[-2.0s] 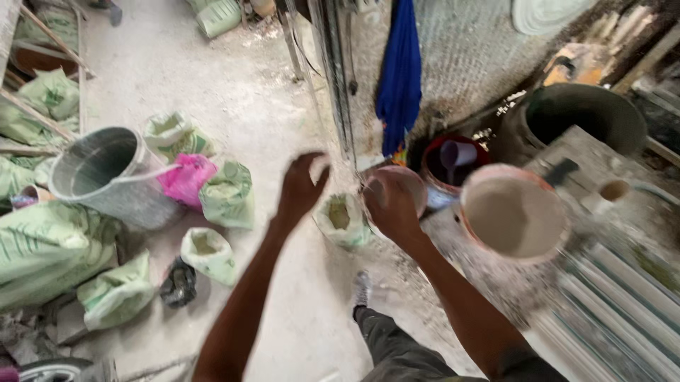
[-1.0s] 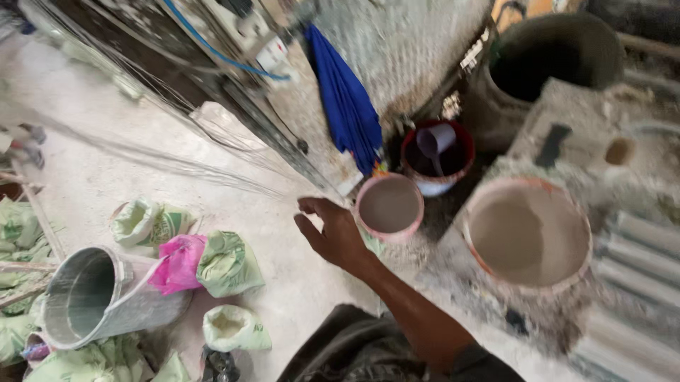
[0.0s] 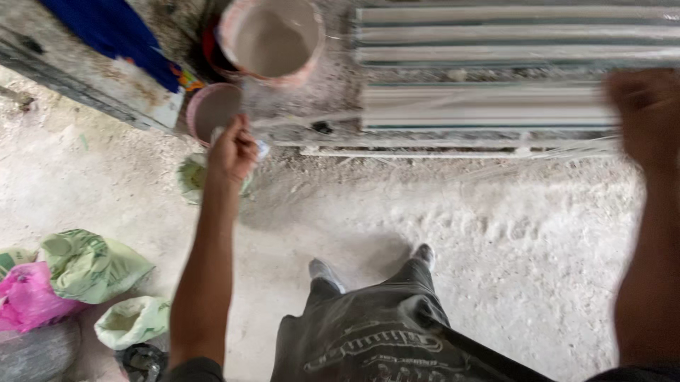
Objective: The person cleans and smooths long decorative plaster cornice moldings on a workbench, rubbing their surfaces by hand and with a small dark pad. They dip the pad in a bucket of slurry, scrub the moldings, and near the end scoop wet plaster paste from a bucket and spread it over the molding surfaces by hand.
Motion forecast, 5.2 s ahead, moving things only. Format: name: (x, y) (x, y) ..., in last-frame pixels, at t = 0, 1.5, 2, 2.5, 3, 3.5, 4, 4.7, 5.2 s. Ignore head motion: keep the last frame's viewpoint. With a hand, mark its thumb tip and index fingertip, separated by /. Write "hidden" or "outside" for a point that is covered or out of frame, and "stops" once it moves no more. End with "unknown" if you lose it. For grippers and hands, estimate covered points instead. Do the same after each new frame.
white fiber strand bundle: (308, 121) (502, 33) (510, 38) (549, 33) (665, 62) outside outside outside outside
left hand: (236, 109)/(241, 111) (341, 21)/(336, 22) (339, 31)/(334, 34) (350, 23)/(340, 23) (383, 38)/(358, 42) (599, 89)/(591, 86) outside outside outside
right hand: (591, 92)/(592, 92) outside outside/(593, 1) (675, 6)/(675, 12) outside outside outside outside outside

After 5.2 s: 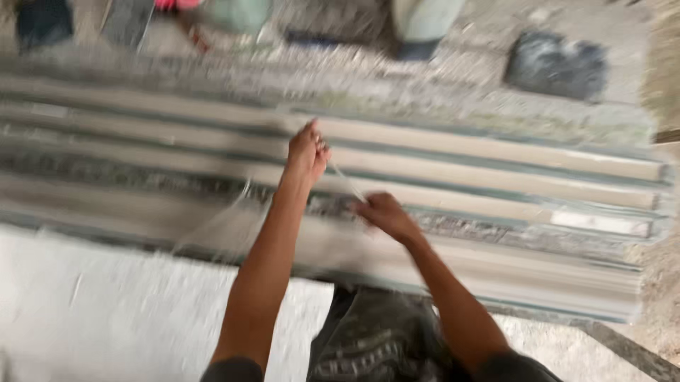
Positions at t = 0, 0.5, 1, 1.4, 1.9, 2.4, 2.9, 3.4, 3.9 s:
white fiber strand bundle: (340, 175) (490, 148) (544, 149) (563, 162) (639, 173) outside (645, 175) (629, 174) (583, 171)
left hand: (314, 115)/(316, 125) (320, 95)/(330, 102) (430, 149)/(432, 155) (531, 178)/(519, 148) (626, 195)/(606, 162) (649, 187)/(637, 183) (621, 171)/(616, 169) (579, 181)/(584, 178) (547, 191)/(547, 160)
right hand: (355, 199)/(365, 212) (648, 187)/(637, 188) (648, 159)/(629, 158) (620, 170)/(619, 173) (640, 177)/(641, 182) outside (616, 172)/(613, 169) (623, 170)/(630, 168) (555, 189)/(582, 165)

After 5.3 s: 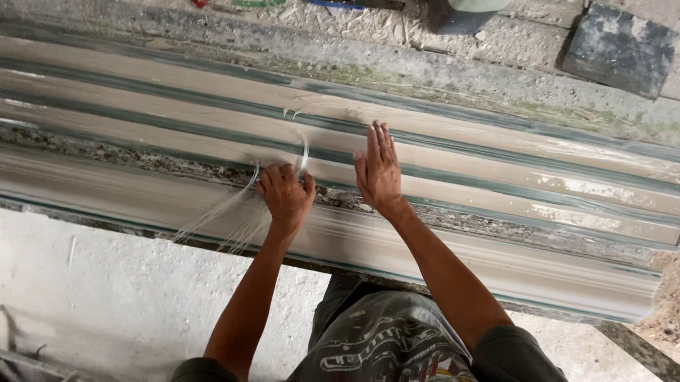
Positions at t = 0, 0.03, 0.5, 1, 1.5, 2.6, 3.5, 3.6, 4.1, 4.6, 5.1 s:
white fiber strand bundle: (303, 164) (303, 164) (303, 163) (412, 177) (522, 178) (662, 208) (639, 205) (632, 205) (619, 201) (539, 183) (368, 147)
left hand: (306, 172)/(290, 169) (306, 173)/(291, 170) (303, 153)/(301, 163) (321, 101)/(325, 123) (388, 149)/(394, 149) (647, 234)/(647, 198) (635, 207)/(638, 202) (618, 209)/(625, 205) (594, 218)/(606, 201) (526, 206)/(529, 172) (370, 166)/(355, 132)
right hand: (358, 151)/(369, 126) (359, 153)/(370, 129) (341, 157)/(325, 148) (505, 224)/(513, 230) (648, 188)/(631, 184) (679, 210)/(679, 213) (651, 204)/(647, 200) (649, 203)/(651, 199) (614, 212)/(640, 194) (533, 200)/(566, 175) (370, 172)/(393, 144)

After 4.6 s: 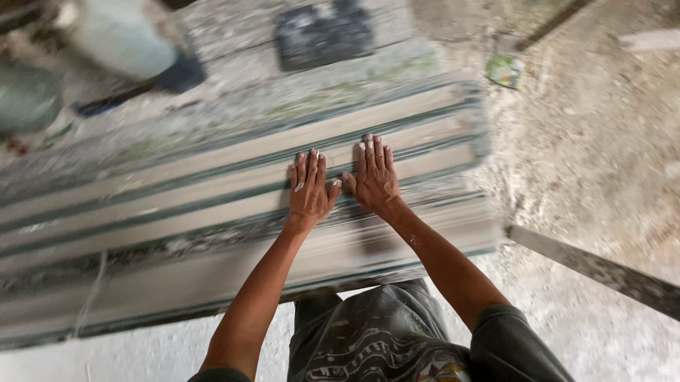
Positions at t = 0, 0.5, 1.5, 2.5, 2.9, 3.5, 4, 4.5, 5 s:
white fiber strand bundle: (340, 155) (196, 190) (186, 192) hidden hidden hidden hidden hidden hidden
white fiber strand bundle: (93, 292) (93, 292) (122, 262) (403, 172) (390, 175) (440, 166) (498, 157) (461, 153) (437, 170)
left hand: (340, 179)/(323, 151) (203, 204)/(177, 183) (127, 235)/(129, 241) (211, 222)/(215, 215) (287, 213)/(262, 193) (413, 195)/(395, 168) (483, 161)/(481, 150) (465, 154)/(457, 155) (414, 182)/(422, 176)
right hand: (342, 172)/(358, 138) (203, 210)/(212, 179) (130, 256)/(128, 277) (412, 161)/(399, 157) (440, 154)/(439, 154) (483, 154)/(494, 152) (521, 154)/(522, 154) (447, 163)/(448, 157) (445, 160)/(450, 159)

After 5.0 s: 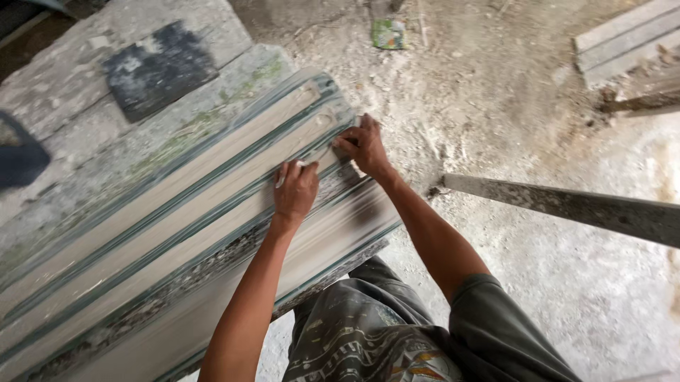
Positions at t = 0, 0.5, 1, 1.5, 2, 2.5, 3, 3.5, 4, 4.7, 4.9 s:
white fiber strand bundle: (327, 154) (320, 164) (302, 175) (204, 226) (75, 303) hidden hidden hidden hidden hidden hidden
left hand: (312, 173)/(316, 165) (307, 178)/(312, 168) (290, 207)/(280, 183) (210, 244)/(179, 227) (83, 309)/(40, 304) (23, 343)/outside outside outside outside outside outside
right hand: (335, 140)/(340, 137) (333, 166)/(337, 153) (316, 185)/(321, 152) (217, 246)/(216, 210) (94, 318)/(85, 283) outside outside outside outside outside outside

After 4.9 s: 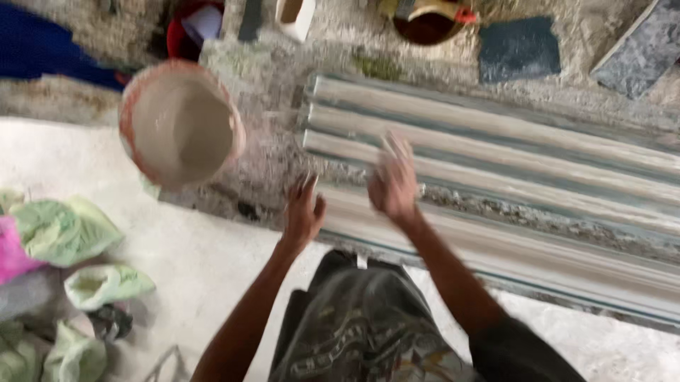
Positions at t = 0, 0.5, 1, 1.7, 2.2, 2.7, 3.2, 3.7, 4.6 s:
small thin wire loops: hidden hidden hidden hidden outside (81, 41) (141, 81) (145, 82) (154, 94)
left hand: (321, 196)/(314, 175) (331, 172)/(325, 152) (69, 24)/(66, 21) outside outside (50, 30)/(40, 8) outside outside outside
right hand: (374, 169)/(383, 145) (352, 157)/(368, 130) (150, 96)/(155, 81) (22, 79)/(41, 69) (97, 87)/(108, 81) (79, 60)/(109, 37) (137, 67)/(150, 78) (141, 79)/(156, 87) (157, 93)/(168, 101)

